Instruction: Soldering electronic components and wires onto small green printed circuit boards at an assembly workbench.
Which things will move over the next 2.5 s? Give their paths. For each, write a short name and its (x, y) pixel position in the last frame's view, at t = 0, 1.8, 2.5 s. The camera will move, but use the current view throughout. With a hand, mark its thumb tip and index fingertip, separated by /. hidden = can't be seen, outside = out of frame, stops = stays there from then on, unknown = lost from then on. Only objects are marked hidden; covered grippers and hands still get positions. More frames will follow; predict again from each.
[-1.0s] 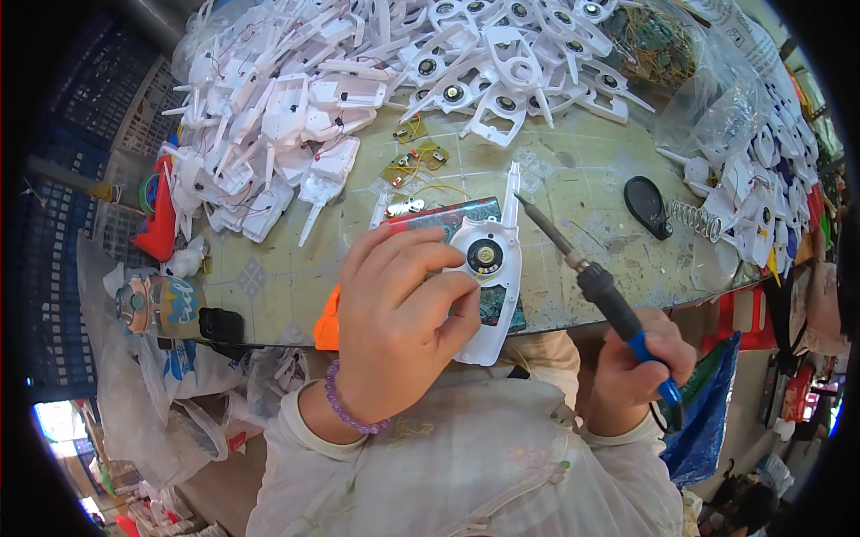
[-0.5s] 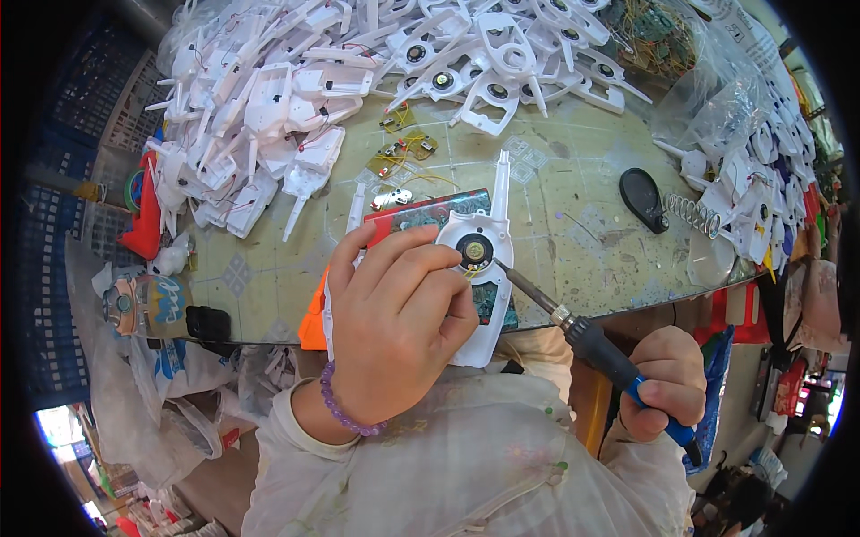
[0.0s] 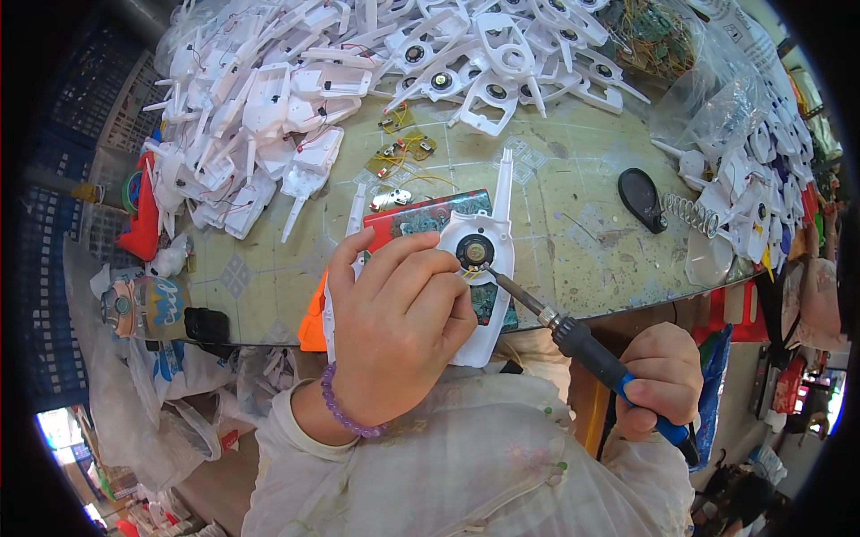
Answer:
blue and black soldering iron: (591, 352) (757, 261) (725, 226)
white plastic shell with wired circuit board: (355, 215) (355, 215) (348, 296)
left hand: (446, 292)/(454, 290) (499, 354)/(491, 321) (467, 363)/(460, 354)
right hand: (627, 443)/(634, 385) (794, 281)/(782, 282) (725, 219)/(722, 225)

